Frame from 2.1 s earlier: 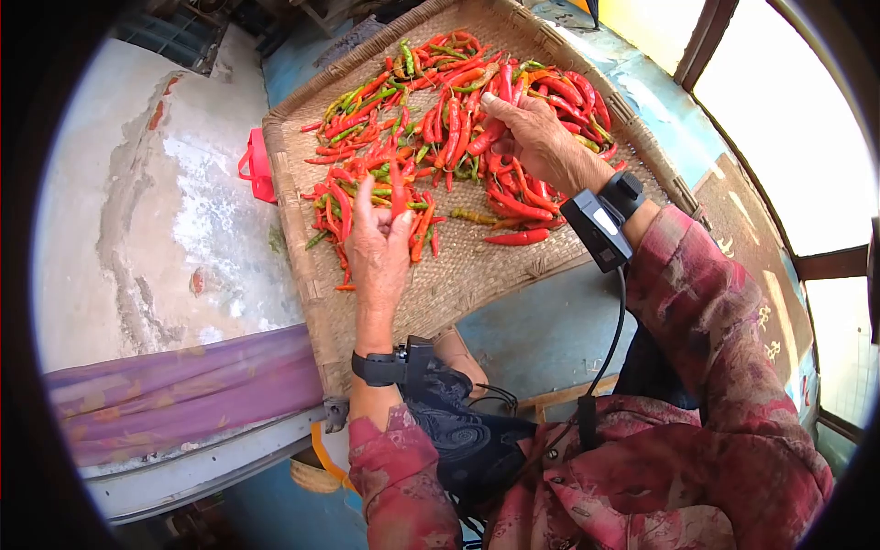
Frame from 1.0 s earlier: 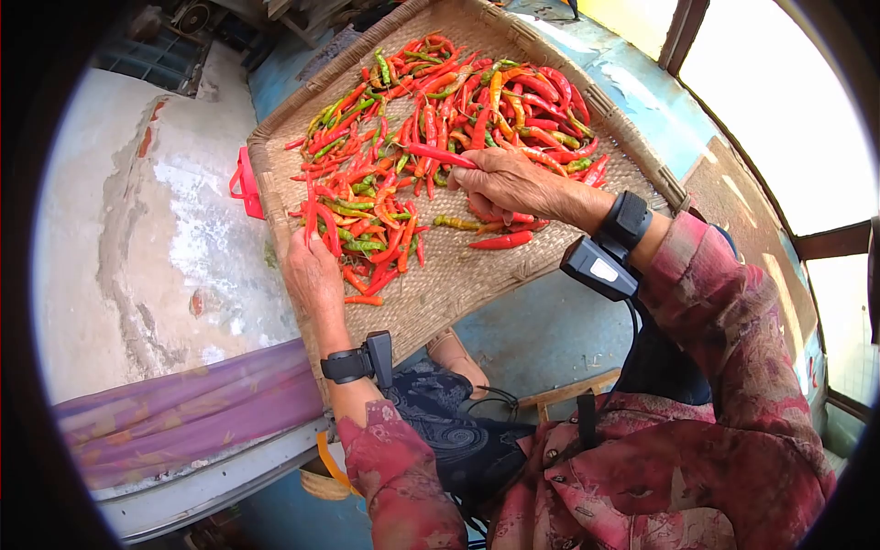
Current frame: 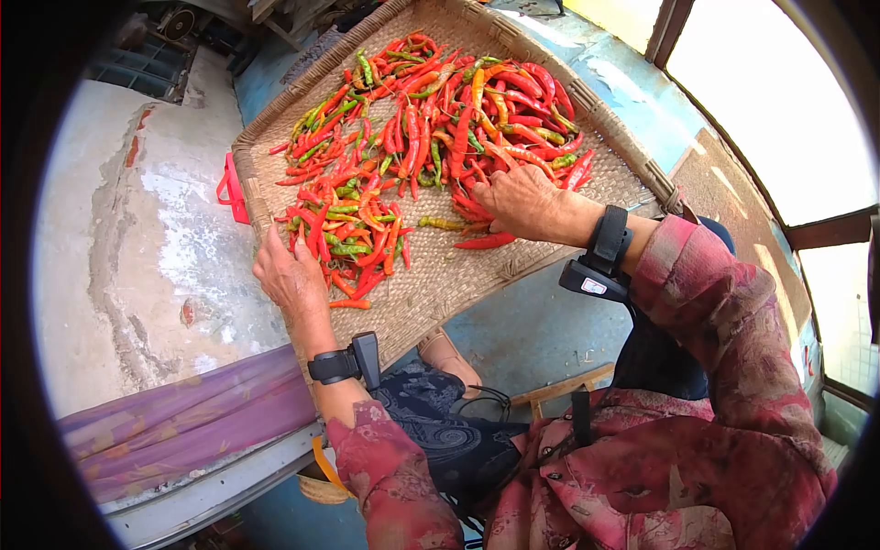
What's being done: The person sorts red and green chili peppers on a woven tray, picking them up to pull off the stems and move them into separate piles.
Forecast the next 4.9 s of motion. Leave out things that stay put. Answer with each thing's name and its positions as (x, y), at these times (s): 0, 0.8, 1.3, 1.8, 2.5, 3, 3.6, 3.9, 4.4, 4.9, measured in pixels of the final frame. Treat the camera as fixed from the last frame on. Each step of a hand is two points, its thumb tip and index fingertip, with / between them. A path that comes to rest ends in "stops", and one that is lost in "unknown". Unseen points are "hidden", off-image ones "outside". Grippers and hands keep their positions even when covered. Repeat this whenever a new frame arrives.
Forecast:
slender red chili pepper: hidden (411, 188) (408, 178) (380, 219) hidden hidden hidden hidden hidden hidden
orange-red chili pepper: hidden (432, 208) (320, 216) (339, 187) hidden hidden hidden hidden hidden hidden
tapered orange-red chili pepper: hidden hidden hidden hidden (384, 191) (375, 206) (395, 144) (393, 146) (401, 133) (387, 161)
yellow-green chili pepper: (441, 223) (441, 223) (441, 223) (441, 223) (441, 223) (441, 223) (441, 223) (441, 223) (369, 177) (294, 238)
left hand: (291, 246)/(273, 232) (443, 210)/(442, 208) (334, 222)/(339, 221) (342, 220)/(356, 210) (360, 213)/(368, 210) (431, 216)/(417, 209) (298, 228)/(290, 223) (436, 219)/(435, 208) (391, 187)/(385, 192) (293, 230)/(268, 232)
right hand: (494, 225)/(501, 199) (440, 206)/(442, 197) (436, 193)/(441, 192) (404, 229)/(394, 241) (411, 195)/(413, 202) (404, 205)/(404, 216) (427, 151)/(428, 173) (425, 152)/(430, 175) (434, 137)/(438, 163) (418, 161)/(427, 183)

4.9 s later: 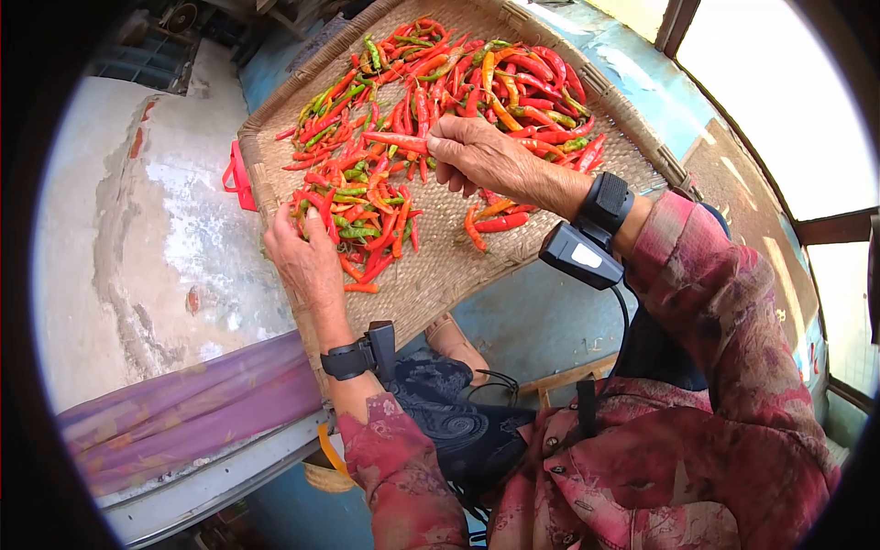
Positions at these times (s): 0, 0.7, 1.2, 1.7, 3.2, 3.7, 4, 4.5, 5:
tapered orange-red chili pepper: (396, 140) (275, 213) (301, 246) hidden hidden hidden hidden hidden hidden
curved orange chili pepper: (472, 228) (472, 228) (470, 220) (314, 198) hidden hidden hidden hidden hidden
plump red chili pepper: (502, 223) hidden hidden (474, 226) hidden hidden hidden hidden hidden
small orange chili pepper: hidden hidden hidden hidden (441, 198) (322, 182) (298, 219) hidden hidden
thin red chili pepper: hidden hidden hidden hidden (496, 229) (496, 229) (470, 206) (426, 170) (258, 210)
left hand: (300, 212)/(275, 215) (287, 216)/(292, 219) (488, 232)/(459, 211) (325, 200)/(311, 197) (387, 196)/(382, 189) (331, 199)/(334, 201) (285, 219)/(273, 215) (427, 181)/(438, 193) (271, 208)/(282, 214)
right hand: (428, 140)/(437, 164) (489, 221)/(496, 206) (504, 222)/(510, 213) (496, 221)/(496, 214) (427, 170)/(436, 186) (459, 222)/(455, 202) (490, 225)/(491, 217) (437, 171)/(438, 169) (533, 182)/(527, 173)

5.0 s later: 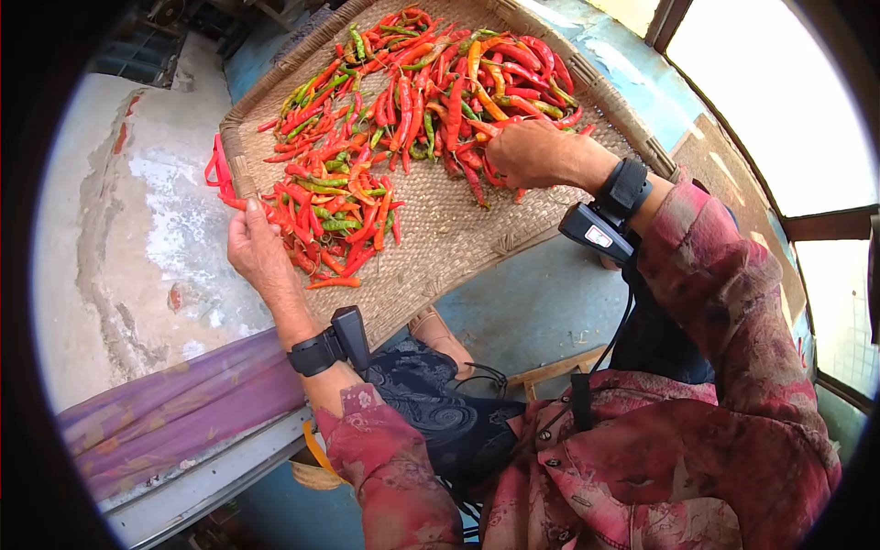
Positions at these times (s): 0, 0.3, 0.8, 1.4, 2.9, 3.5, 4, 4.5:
curved orange-red chili pepper: hidden hidden (432, 169) (241, 220) hidden hidden hidden hidden
orange-red chili pepper: hidden hidden hidden hidden hidden (420, 141) (281, 178) (297, 199)
left hand: (250, 201)/(262, 207) (255, 224)/(247, 233) (457, 171)/(467, 182) (251, 217)/(254, 219) (269, 201)/(262, 205) (435, 177)/(429, 174) (290, 193)/(286, 198) (308, 186)/(294, 181)
right hand: (518, 173)/(513, 163) (518, 183)/(519, 172) (470, 184)/(477, 178) (521, 126)/(525, 120) (484, 148)/(485, 139) (420, 164)/(438, 168) (512, 149)/(507, 135) (532, 164)/(525, 155)

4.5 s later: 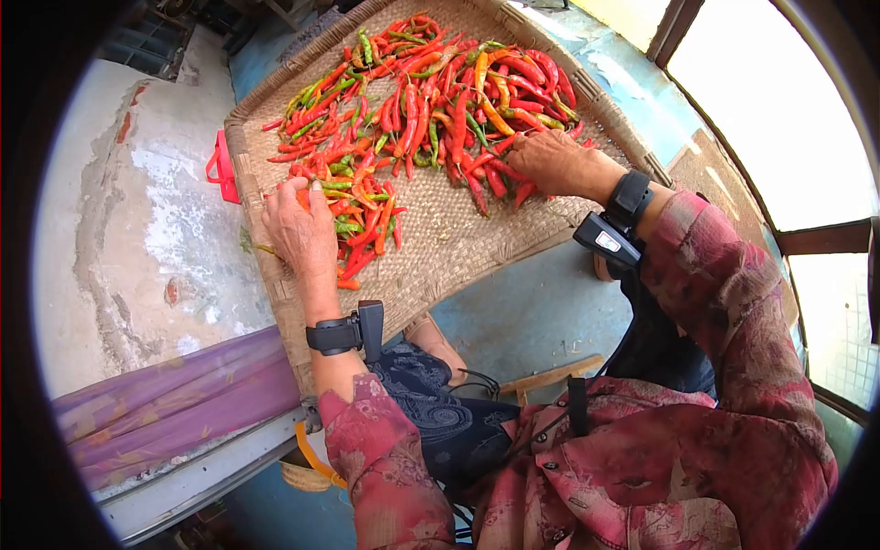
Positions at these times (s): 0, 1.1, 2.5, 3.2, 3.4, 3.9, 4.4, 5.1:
broad orange-red chili pepper: hidden (366, 145) (362, 209) (362, 209) (362, 209) hidden hidden hidden
curved red chili pepper: hidden (453, 110) (271, 224) hidden hidden hidden hidden hidden
thick red chili pepper: hidden (490, 193) (482, 206) (402, 148) (288, 166) hidden hidden hidden
red chili pepper: hidden hidden hidden hidden hidden (452, 145) (427, 169) (286, 198)
left hand: (314, 187)/(300, 181) (362, 172)/(367, 178) (275, 213)/(256, 209) (421, 182)/(407, 181) (312, 191)/(304, 192) (336, 187)/(328, 178) (440, 197)/(427, 185) (293, 197)/(278, 192)
right hand: (533, 175)/(527, 166) (458, 115)/(469, 133) (503, 189)/(496, 187) (438, 162)/(451, 167) (492, 156)/(495, 153) (478, 164)/(483, 153) (436, 186)/(444, 184) (559, 160)/(542, 144)

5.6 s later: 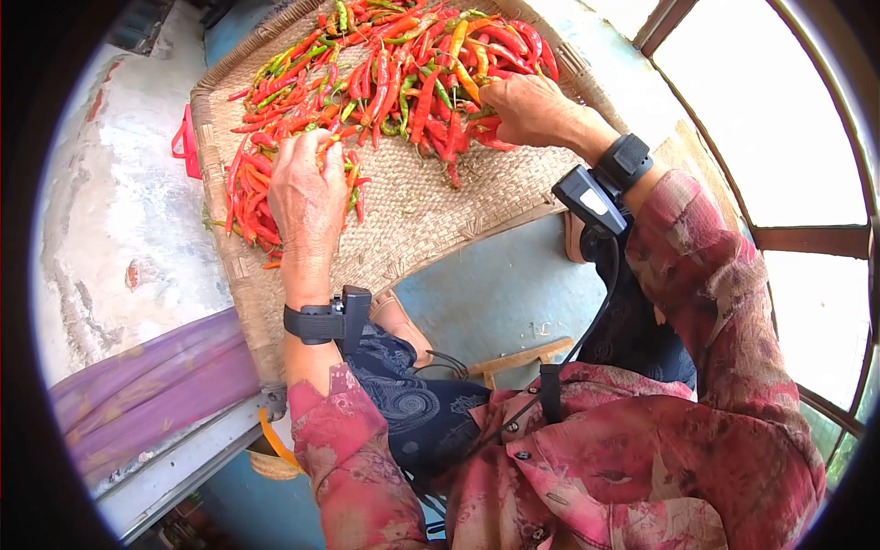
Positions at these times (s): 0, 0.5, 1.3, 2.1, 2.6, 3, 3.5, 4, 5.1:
long red chili pepper: hidden (421, 126) (407, 131) (256, 165) hidden hidden hidden hidden hidden
wrinkled red chili pepper: hidden (377, 82) (395, 82) (365, 86) (371, 109) (337, 118) (214, 208) hidden hidden
green chili pepper: hidden hidden (421, 85) (391, 85) (397, 96) (409, 140) (384, 143) (250, 145) (230, 187)
tapered red chili pepper: hidden hidden hidden hidden hidden (403, 74) (392, 81) (377, 103) (211, 195)
left hand: (335, 148)/(324, 138) (416, 128)/(416, 126) (416, 144)/(402, 113) (268, 141)/(252, 143) (388, 142)/(378, 125) (341, 145)/(344, 120) (308, 141)/(294, 131) (256, 162)/(242, 161) (212, 200)/(209, 200)
right hand: (494, 127)/(505, 109) (417, 116)/(416, 108) (410, 111)/(429, 104) (369, 109)/(368, 121) (380, 127)/(384, 132) (387, 104)/(379, 111) (379, 102)/(368, 116) (367, 121)/(381, 144) (398, 179)/(384, 162)

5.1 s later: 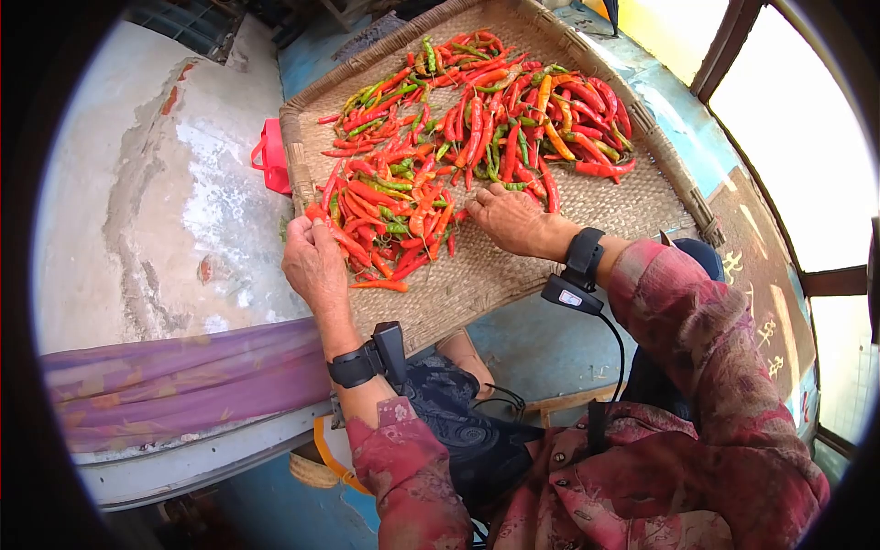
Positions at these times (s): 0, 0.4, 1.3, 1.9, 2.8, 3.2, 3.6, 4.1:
slim orange-red chili pepper: hidden hidden hidden hidden (391, 154) (335, 176) hidden hidden
short red chili pepper: hidden hidden hidden hidden hidden hidden (495, 170) (361, 171)
glossy red chili pepper: hidden hidden hidden hidden (532, 162) (514, 168) (510, 165) (512, 155)
pointed red chili pepper: hidden hidden hidden hidden (544, 212) (528, 215) (522, 220) (540, 209)
left hand: (318, 217)/(312, 217) (368, 192)/(363, 188) (329, 205)/(308, 201) (435, 185)/(423, 174) (417, 159)/(423, 158) (341, 180)/(334, 178) (509, 187)/(487, 179) (382, 170)/(374, 163)
right hand: (489, 222)/(476, 206) (481, 213)/(491, 205) (524, 206)/(533, 174) (525, 192)/(517, 174) (513, 178)/(519, 164) (502, 185)/(497, 173) (490, 180)/(484, 157) (506, 170)/(498, 152)

